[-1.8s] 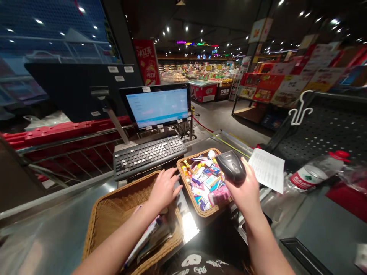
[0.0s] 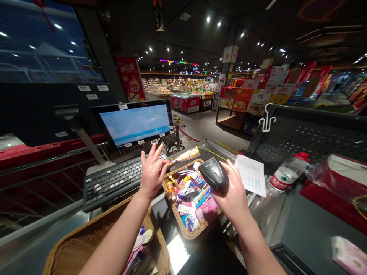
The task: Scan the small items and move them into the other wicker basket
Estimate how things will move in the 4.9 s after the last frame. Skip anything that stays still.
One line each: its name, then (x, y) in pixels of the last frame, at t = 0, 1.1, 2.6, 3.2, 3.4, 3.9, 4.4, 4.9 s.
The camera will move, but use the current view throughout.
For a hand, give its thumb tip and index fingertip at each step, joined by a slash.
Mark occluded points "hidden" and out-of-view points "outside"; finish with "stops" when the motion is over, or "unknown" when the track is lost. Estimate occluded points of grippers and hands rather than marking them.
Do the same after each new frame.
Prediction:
black handheld barcode scanner: (214, 174) (182, 185) (149, 204) (152, 204) (170, 185) (192, 171) (198, 171) (195, 176)
pen in yellow and white wrapper: (187, 155) (151, 166) (119, 255) (132, 248) hidden hidden hidden hidden
amber yellow tube-shaped item: hidden hidden hidden hidden hidden (179, 178) (177, 171) (170, 169)
left hand: (167, 164)/(169, 166) (126, 179)/(129, 181) (97, 271)/outside (121, 253)/(126, 242) (154, 216)/(156, 207) (174, 181)/(176, 183) (168, 172)/(167, 176) (161, 173)/(161, 179)
right hand: (213, 186)/(217, 167) (184, 197)/(182, 178) (157, 215)/(146, 202) (160, 216)/(151, 200) (174, 197)/(169, 179) (193, 180)/(192, 164) (196, 178)/(199, 162) (195, 184)/(195, 166)

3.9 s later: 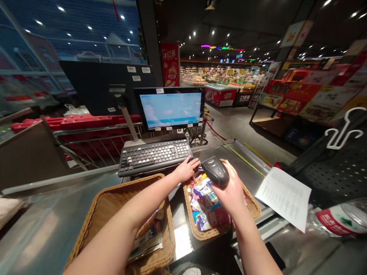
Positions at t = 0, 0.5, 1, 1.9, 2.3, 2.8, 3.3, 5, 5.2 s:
black handheld barcode scanner: (216, 171) (223, 173) (219, 178) (195, 184) (187, 185) (169, 185) (152, 185) (230, 155) (229, 155)
amber yellow tube-shaped item: (198, 173) (198, 166) (193, 162) (182, 150) (174, 152) (148, 179) (141, 218) (139, 224) (139, 224)
gold round-headed item: hidden hidden hidden hidden hidden hidden hidden (212, 167) (211, 157)
left hand: (193, 173)/(194, 176) (189, 164)/(188, 168) (183, 164)/(182, 169) (168, 152)/(169, 160) (159, 154)/(160, 163) (134, 182)/(135, 192) (133, 212)/(136, 215) (214, 169)/(217, 172) (200, 161)/(200, 167)
right hand: (215, 181)/(217, 164) (219, 181)/(226, 164) (217, 187)/(222, 168) (197, 194)/(196, 176) (190, 197)/(188, 179) (173, 197)/(168, 181) (157, 198)/(152, 181) (225, 162)/(233, 148) (222, 163)/(233, 147)

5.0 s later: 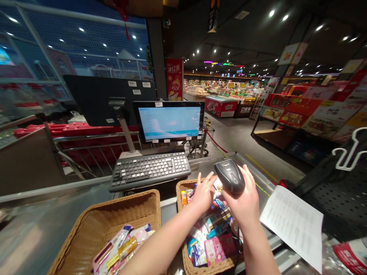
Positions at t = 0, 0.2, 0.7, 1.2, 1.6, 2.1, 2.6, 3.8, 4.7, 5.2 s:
black handheld barcode scanner: (230, 176) (228, 177) (189, 186) (160, 206) (160, 210) (160, 207) (150, 211) (142, 223) (217, 195) (223, 192)
gold round-headed item: (210, 186) (209, 176) (153, 169) (135, 167) (136, 166) (132, 174) (118, 201) (128, 264) hidden hidden
left hand: (213, 189)/(217, 191) (197, 181)/(197, 186) (135, 178)/(137, 183) (119, 175)/(122, 178) (118, 174)/(120, 180) (114, 183)/(117, 187) (98, 213)/(101, 218) (118, 266)/(128, 268) (182, 218)/(179, 203) (200, 210)/(199, 199)
right hand: (224, 184)/(233, 168) (221, 186)/(233, 168) (185, 198)/(193, 173) (154, 220)/(161, 189) (155, 225)/(160, 195) (156, 223)/(159, 194) (152, 226)/(147, 202) (143, 240)/(138, 216) (211, 209)/(219, 185) (219, 205)/(224, 184)

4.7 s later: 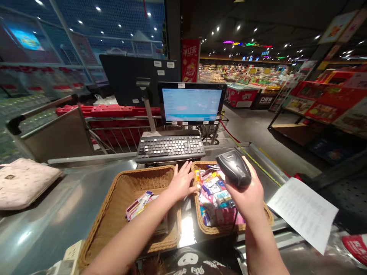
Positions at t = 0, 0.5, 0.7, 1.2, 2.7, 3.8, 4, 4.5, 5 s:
black handheld barcode scanner: (234, 168) (240, 167) (238, 167) (236, 169) (197, 167) (184, 171) (180, 171) (174, 176) (172, 179)
pen in white and purple wrapper: hidden hidden hidden hidden (187, 137) (171, 143) (164, 150) (151, 178) (149, 193)
left hand: (197, 188)/(194, 177) (212, 186)/(211, 177) (210, 182)/(211, 177) (210, 187)/(208, 179) (164, 139)/(170, 141) (149, 146)/(154, 149) (143, 154)/(149, 156) (135, 180)/(140, 183) (133, 196)/(137, 199)
right hand: (227, 178)/(237, 160) (235, 177)/(241, 161) (233, 176)/(240, 160) (232, 178)/(239, 162) (196, 179)/(198, 157) (183, 182)/(181, 162) (179, 183)/(178, 166) (175, 188)/(172, 170) (175, 192)/(171, 171)

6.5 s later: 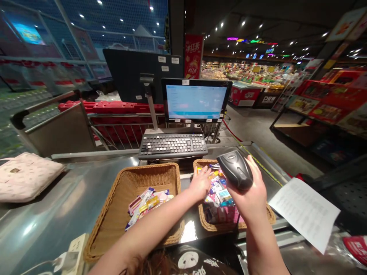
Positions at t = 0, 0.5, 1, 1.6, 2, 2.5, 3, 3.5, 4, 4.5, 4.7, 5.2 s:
black handheld barcode scanner: (235, 170) (238, 170) (239, 171) (230, 171) (229, 170) (214, 169) (201, 170) (197, 171) (192, 170) (182, 170) (178, 171) (172, 171)
slim pen in clear purple-tipped wrapper: hidden hidden (216, 167) (204, 180) (202, 170) (192, 148) (189, 140) (185, 140) (170, 154) (153, 168) (149, 174) (143, 186)
left hand: (212, 185)/(213, 184) (217, 186)/(222, 178) (212, 175)/(216, 175) (197, 175)/(194, 179) (192, 168)/(191, 172) (181, 142)/(181, 147) (172, 139)/(173, 147) (168, 140)/(168, 147) (158, 152)/(159, 159) (141, 168)/(142, 174) (136, 174)/(140, 179) (135, 184)/(140, 186)
right hand: (228, 179)/(240, 159) (232, 179)/(243, 160) (234, 180)/(245, 161) (226, 182)/(233, 161) (225, 180)/(234, 160) (209, 179)/(215, 159) (199, 181)/(201, 163) (194, 181)/(196, 164) (190, 180)/(190, 163) (181, 180)/(180, 164) (179, 182)/(175, 165) (174, 183)/(170, 165)

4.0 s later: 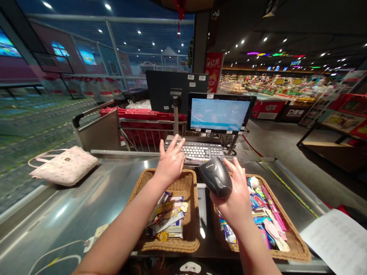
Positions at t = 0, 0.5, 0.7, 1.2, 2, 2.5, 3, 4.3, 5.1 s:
black handheld barcode scanner: (216, 177) (206, 176) (201, 176) (195, 176) (195, 182) (262, 187) (271, 189) (240, 182) (219, 181)
slim pen in clear purple-tipped wrapper: (197, 160) (178, 171) (173, 176) (163, 188) (162, 189) stops
pen in white wrapper with blue end: hidden hidden hidden hidden hidden hidden hidden (211, 158) (198, 147)
left hand: (184, 157)/(183, 163) (166, 169)/(166, 175) (160, 175)/(162, 180) (156, 184)/(160, 187) (170, 182)/(171, 180) (221, 193)/(219, 194) (226, 210)/(229, 208) (195, 150)/(193, 159) (181, 142)/(180, 150)
right hand: (213, 187)/(215, 171) (204, 187)/(204, 171) (201, 187)/(200, 171) (197, 188)/(195, 170) (197, 193)/(195, 175) (256, 195)/(267, 176) (264, 198)/(274, 180) (238, 193)/(243, 170) (218, 193)/(217, 173)

